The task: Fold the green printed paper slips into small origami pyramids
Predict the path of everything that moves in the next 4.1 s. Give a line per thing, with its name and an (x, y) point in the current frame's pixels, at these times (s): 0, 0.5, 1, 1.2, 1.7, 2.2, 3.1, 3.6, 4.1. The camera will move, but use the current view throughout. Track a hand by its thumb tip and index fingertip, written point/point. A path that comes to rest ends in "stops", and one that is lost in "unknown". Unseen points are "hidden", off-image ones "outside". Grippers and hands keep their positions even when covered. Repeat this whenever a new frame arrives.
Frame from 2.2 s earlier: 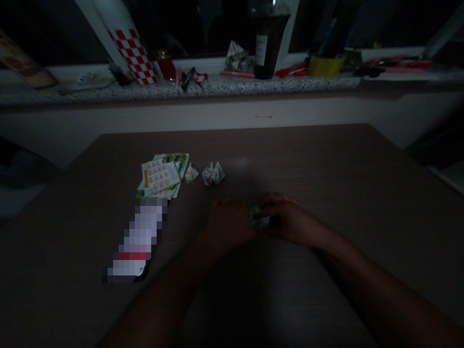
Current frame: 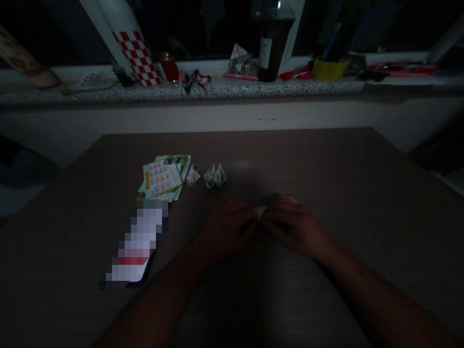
folded printed paper slip: (260, 214) (262, 219) (266, 223) (265, 223) (275, 208) (267, 223) (266, 218) (254, 227) (253, 232)
left hand: (256, 223)/(256, 223) (259, 228)/(261, 228) (263, 233)/(262, 233) (256, 227)/(255, 229) (232, 209)/(233, 210) (259, 229)/(261, 229) (251, 222)/(254, 221) (247, 214)/(246, 210) (250, 244)/(257, 227)
right hand: (265, 224)/(259, 223) (269, 232)/(265, 232) (269, 241)/(268, 241) (272, 239)/(270, 241) (292, 219)/(291, 222) (279, 231)/(277, 230) (286, 218)/(288, 221) (263, 234)/(255, 222) (260, 244)/(252, 231)

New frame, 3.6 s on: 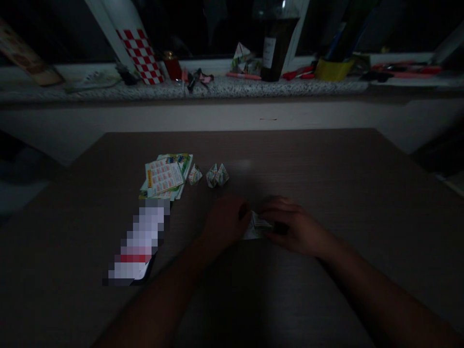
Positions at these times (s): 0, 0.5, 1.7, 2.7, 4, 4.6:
folded printed paper slip: (257, 226) (256, 231) (255, 230) (257, 229) (252, 228) (261, 215)
left hand: (250, 213)/(248, 210) (253, 244)/(259, 226) (248, 225)/(244, 228) (246, 223)/(245, 224) (231, 229)/(232, 226) (254, 218)/(251, 210)
right hand: (266, 233)/(257, 222) (263, 244)/(254, 230) (261, 228)/(253, 223) (268, 229)/(258, 220) (266, 231)/(250, 212) (272, 210)/(275, 204)

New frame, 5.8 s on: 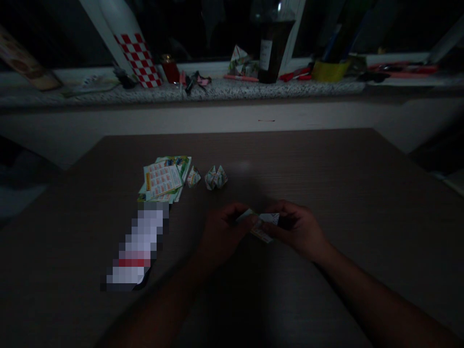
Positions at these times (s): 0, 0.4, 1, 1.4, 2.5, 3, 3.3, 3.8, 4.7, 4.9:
folded printed paper slip: (262, 223) (266, 221) (269, 217) (272, 216) (270, 221) (270, 222) (270, 221) (265, 219) (257, 220) (258, 222)
left hand: (256, 218)/(253, 217) (246, 214)/(251, 210) (255, 219)/(254, 215) (257, 219)/(258, 223) (257, 223)/(252, 236) (257, 225)/(247, 241) (256, 222)/(246, 239) (258, 220)/(256, 237) (257, 216)/(261, 226) (258, 218)/(263, 223)
right hand: (262, 226)/(264, 218) (266, 221)/(268, 210) (269, 219)/(270, 207) (270, 217)/(271, 208) (267, 220)/(269, 206) (268, 222)/(270, 206) (271, 219)/(272, 204) (270, 219)/(270, 203) (272, 214)/(266, 205) (271, 215)/(265, 209)

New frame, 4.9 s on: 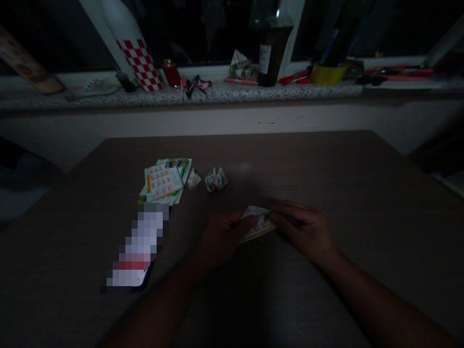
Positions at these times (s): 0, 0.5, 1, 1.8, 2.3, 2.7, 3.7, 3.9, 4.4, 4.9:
left hand: (257, 219)/(263, 225) (262, 224)/(267, 231) (260, 222)/(264, 228) (264, 227)/(264, 220) (242, 223)/(248, 217) (251, 246)/(253, 231) (252, 237)/(256, 234) (253, 232)/(258, 229) (254, 228)/(259, 228) (253, 224)/(256, 225)
right hand: (271, 217)/(265, 211) (275, 219)/(277, 234) (288, 210)/(290, 247) (271, 221)/(264, 218) (263, 217)/(252, 208) (270, 242)/(262, 227) (272, 235)/(260, 232) (267, 232)/(259, 230) (267, 227)/(254, 223) (267, 226)/(257, 224)

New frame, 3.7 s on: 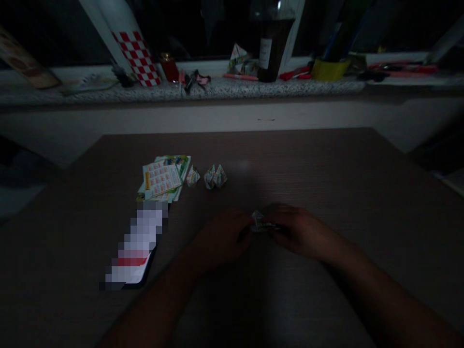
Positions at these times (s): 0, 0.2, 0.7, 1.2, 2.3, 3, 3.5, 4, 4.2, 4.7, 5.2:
folded printed paper slip: (260, 223) (258, 222) (259, 222) (260, 223) (263, 223) (263, 221) (266, 217) (265, 212) (265, 215) (264, 219) (264, 221)
left hand: (251, 234)/(255, 231) (252, 229)/(257, 227) (253, 225)/(258, 225) (252, 222)/(255, 223) (252, 222)/(255, 223) (252, 222)/(256, 224) (255, 220)/(258, 219) (261, 218)/(262, 221) (258, 221)/(259, 223) (256, 217)/(257, 219) (250, 211)/(249, 215)
right hand: (271, 233)/(260, 230) (267, 229)/(258, 227) (266, 225)/(253, 221) (267, 223)/(256, 221) (281, 224)/(269, 222) (263, 227)/(254, 210) (263, 224)/(263, 208) (264, 213)/(269, 205) (261, 216)/(265, 204) (260, 222)/(271, 214) (260, 222)/(268, 210)

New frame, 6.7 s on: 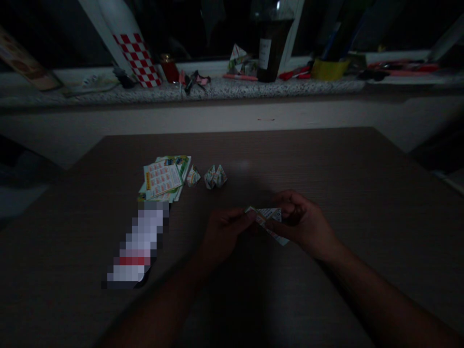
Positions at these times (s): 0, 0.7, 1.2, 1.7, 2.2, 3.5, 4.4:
folded printed paper slip: (268, 221) (266, 211) (258, 206) (254, 215) (253, 213) (253, 217) (255, 218)
left hand: (256, 212)/(259, 226) (262, 223)/(262, 235) (255, 213)/(259, 226) (261, 223)/(255, 230) (258, 218)/(253, 227) (261, 222)/(259, 223) (262, 224)/(260, 227)
right hand: (266, 224)/(273, 204) (269, 219)/(277, 191) (272, 214)/(279, 190) (266, 225)/(268, 201) (270, 219)/(265, 212) (273, 215)/(273, 223) (281, 210)/(290, 244)

